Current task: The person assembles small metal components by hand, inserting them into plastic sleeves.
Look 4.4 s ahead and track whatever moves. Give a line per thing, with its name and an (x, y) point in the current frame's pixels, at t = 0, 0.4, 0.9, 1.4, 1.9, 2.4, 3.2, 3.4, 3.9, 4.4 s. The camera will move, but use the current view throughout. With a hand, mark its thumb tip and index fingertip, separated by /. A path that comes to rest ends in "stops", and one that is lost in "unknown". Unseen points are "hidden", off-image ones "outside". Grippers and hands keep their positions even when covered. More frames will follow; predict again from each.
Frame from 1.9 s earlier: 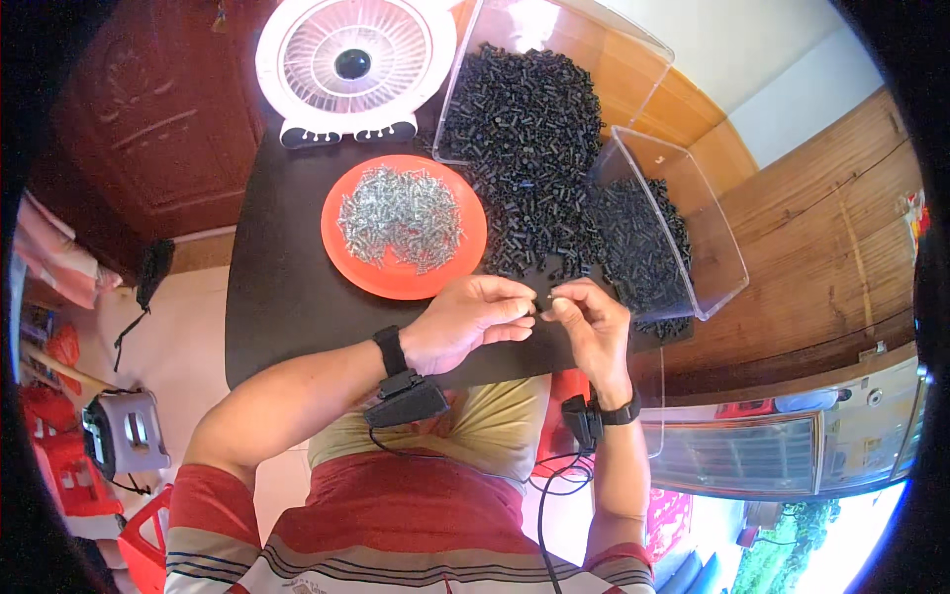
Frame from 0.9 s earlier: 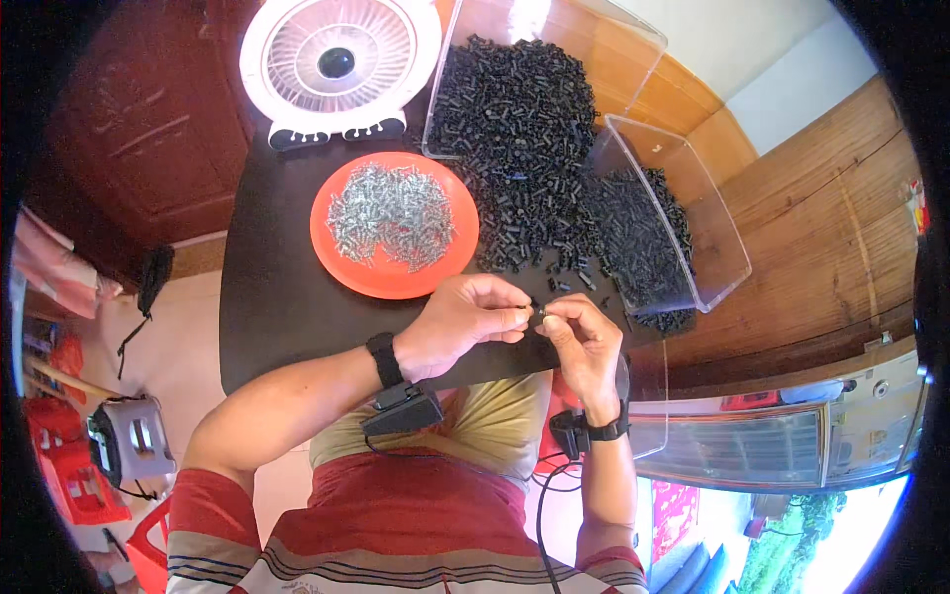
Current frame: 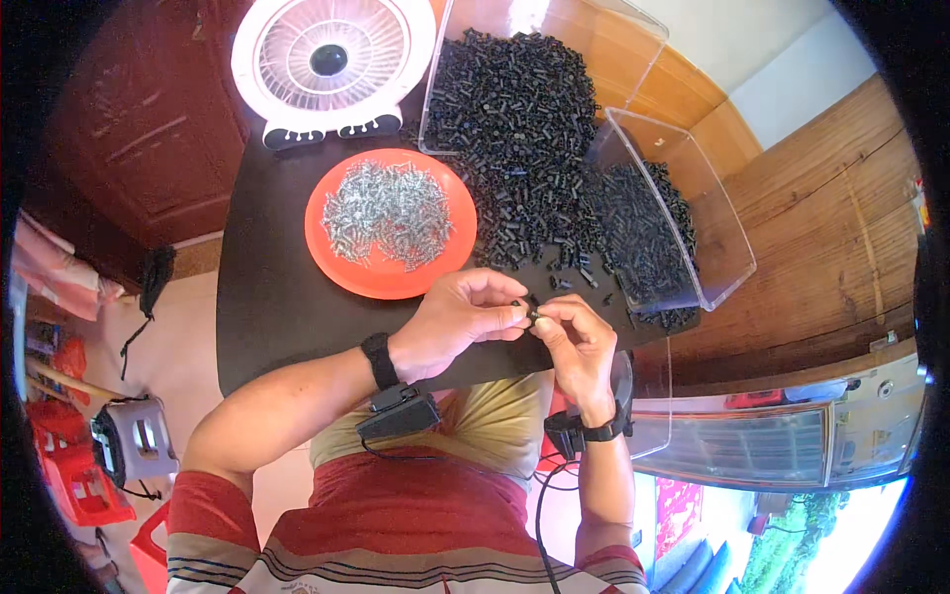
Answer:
black plastic sleeve: (531, 300) (531, 300) (531, 300) (531, 300) (531, 300) (531, 300) (546, 301) (549, 307) (543, 316) (535, 321)
right hand: (538, 321)/(539, 314) (534, 321)/(536, 315) (531, 323)/(533, 315) (534, 329)/(535, 314) (540, 338)/(538, 321) (564, 318)/(570, 295) (553, 306)/(551, 295) (555, 310)/(552, 300) (549, 318)/(545, 310) (534, 333)/(539, 327)

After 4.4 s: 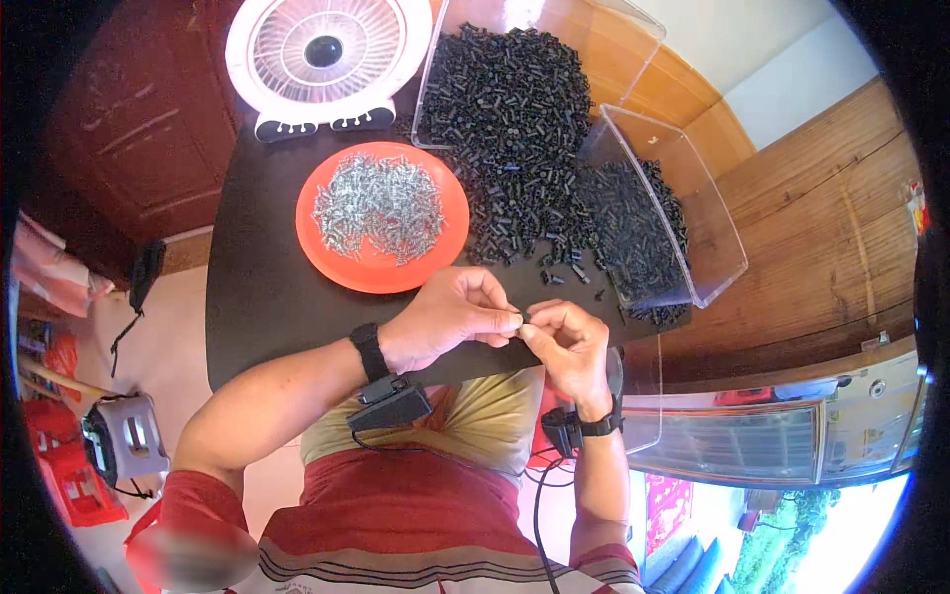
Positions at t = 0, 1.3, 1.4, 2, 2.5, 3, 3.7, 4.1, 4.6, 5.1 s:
left hand: (512, 317)/(503, 311) (514, 317)/(505, 311) (513, 317)/(506, 312) (514, 318)/(504, 312) (515, 328)/(503, 316) (515, 325)/(502, 314) (513, 318)/(498, 307) (510, 318)/(496, 306) (513, 306)/(505, 303) (506, 298)/(505, 297)
right hand: (525, 329)/(530, 324) (530, 327)/(537, 312) (529, 326)/(536, 312) (525, 331)/(531, 318) (530, 327)/(529, 326) (528, 320)/(524, 317) (513, 330)/(532, 302) stops

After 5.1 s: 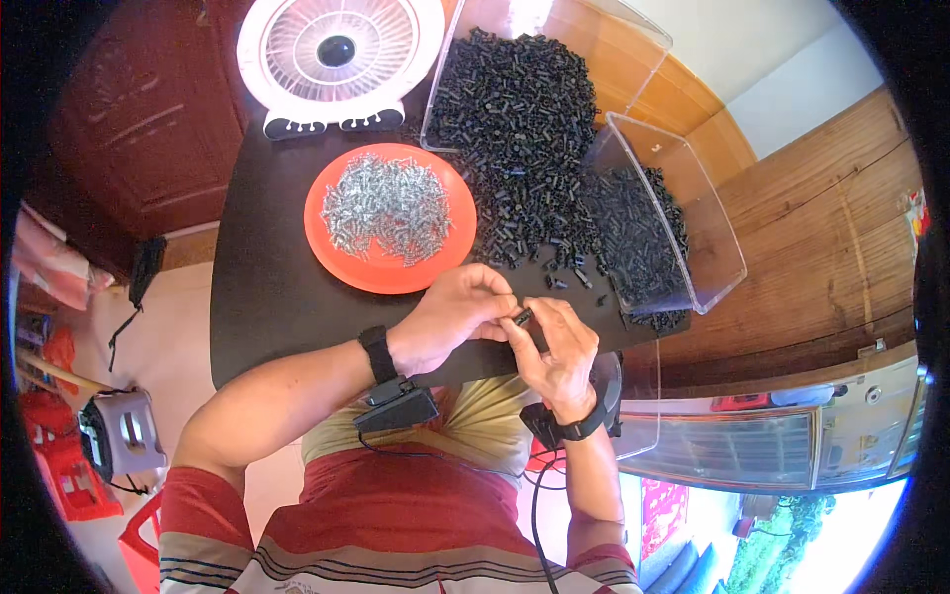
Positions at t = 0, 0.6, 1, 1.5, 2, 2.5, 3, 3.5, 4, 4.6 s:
small black plastic cap: hidden hidden (561, 285) (561, 285) (561, 285) (562, 284) (531, 303) (523, 310) (523, 313) hidden
left hand: (511, 301)/(509, 300) (511, 301)/(507, 300) (511, 306)/(508, 302) (514, 310)/(511, 307) (514, 312)/(510, 309) (514, 310)/(510, 309) (515, 308)/(520, 301) (519, 311)/(519, 318) (520, 316)/(522, 313) (523, 335)/(520, 334)
right hand: (513, 322)/(530, 304) (535, 322)/(555, 297) (713, 249)/(736, 233) (583, 293)/(587, 279) (585, 281)/(585, 273) (570, 293)/(568, 278) (542, 316)/(544, 296) (517, 332)/(527, 305) (514, 262)/(511, 245) (461, 218)/(457, 214)

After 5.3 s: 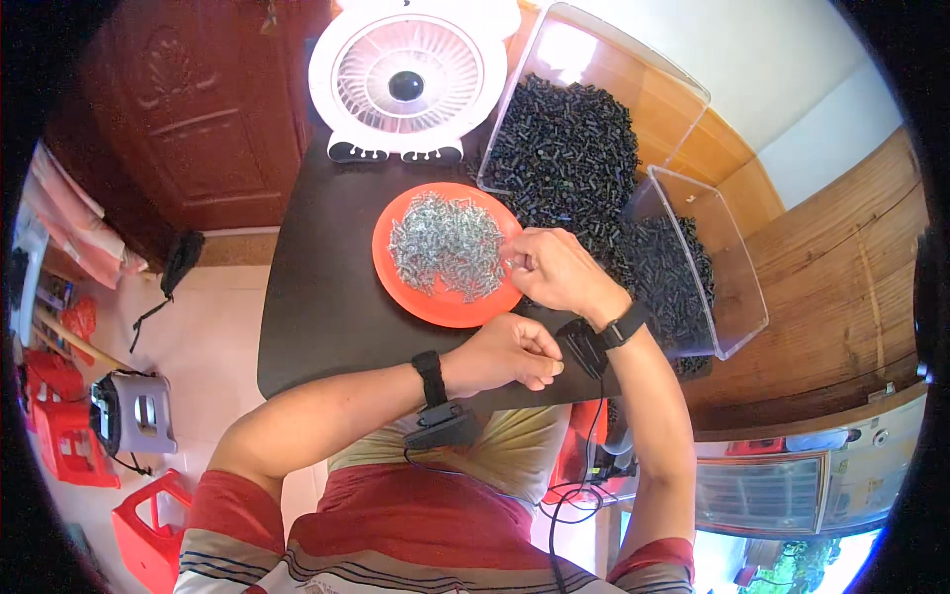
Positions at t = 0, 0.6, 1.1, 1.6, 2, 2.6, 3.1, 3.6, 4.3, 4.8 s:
small silver metal pin: hidden hidden (502, 256) (557, 295) (566, 339) (561, 355) (558, 357) (555, 358) hidden hidden
right hand: (521, 269)/(512, 258) (516, 264)/(507, 258) (518, 260)/(511, 250) (569, 299)/(560, 293) (573, 339)/(569, 337) (566, 359)/(562, 355) (563, 363)/(560, 360) (558, 364)/(556, 360) (558, 365)/(559, 354) (565, 366)/(564, 356)

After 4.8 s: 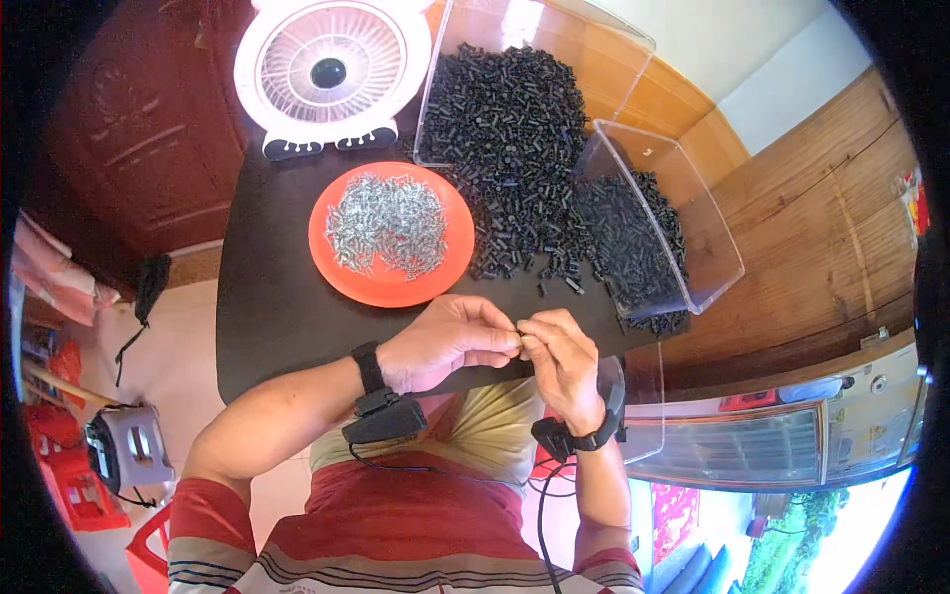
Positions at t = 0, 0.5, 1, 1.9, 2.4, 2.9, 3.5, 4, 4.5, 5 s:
black plastic sleeve: hidden hidden hidden hidden hidden hidden hidden (562, 229) (560, 239) (538, 301)
right hand: (527, 336)/(524, 327) (535, 335)/(535, 309) (537, 269)/(539, 250) (549, 243)/(551, 224) (544, 242)/(549, 225) (553, 238)/(554, 228) (574, 239)/(571, 223) (566, 234)/(569, 234) (564, 243)/(565, 242) (541, 301)/(538, 291)

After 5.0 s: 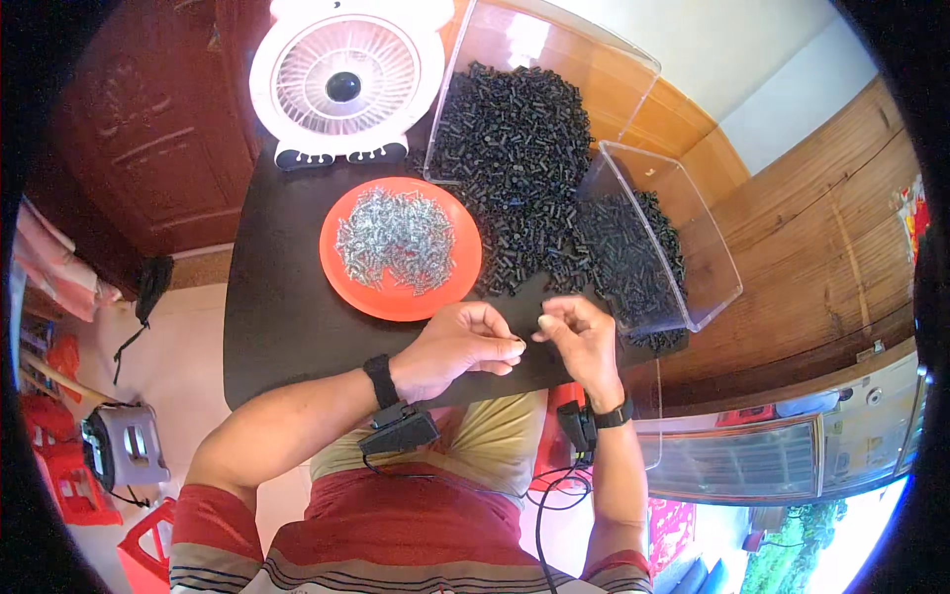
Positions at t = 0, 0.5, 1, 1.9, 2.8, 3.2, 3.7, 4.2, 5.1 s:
small black plastic cap: (521, 340) (520, 345) (521, 353) (519, 363) (521, 359) (521, 344) (519, 342) (521, 340) hidden
black plastic sleeve: (540, 318) (529, 343) (526, 354) (523, 363) (524, 359) (525, 348) (524, 348) (523, 348) hidden
left hand: (515, 344)/(507, 341) (517, 348)/(510, 343) (518, 356)/(509, 347) (519, 369)/(500, 358) (519, 366)/(498, 353) (516, 349)/(498, 339) (512, 347)/(496, 337) (513, 345)/(497, 335) (513, 335)/(505, 333)
right hand: (544, 318)/(541, 308) (535, 347)/(529, 338) (530, 353)/(524, 351) (530, 361)/(524, 365) (530, 355)/(521, 358) (523, 359)/(530, 335) (512, 358)/(528, 332) (513, 357)/(528, 331) (550, 273)/(554, 241)

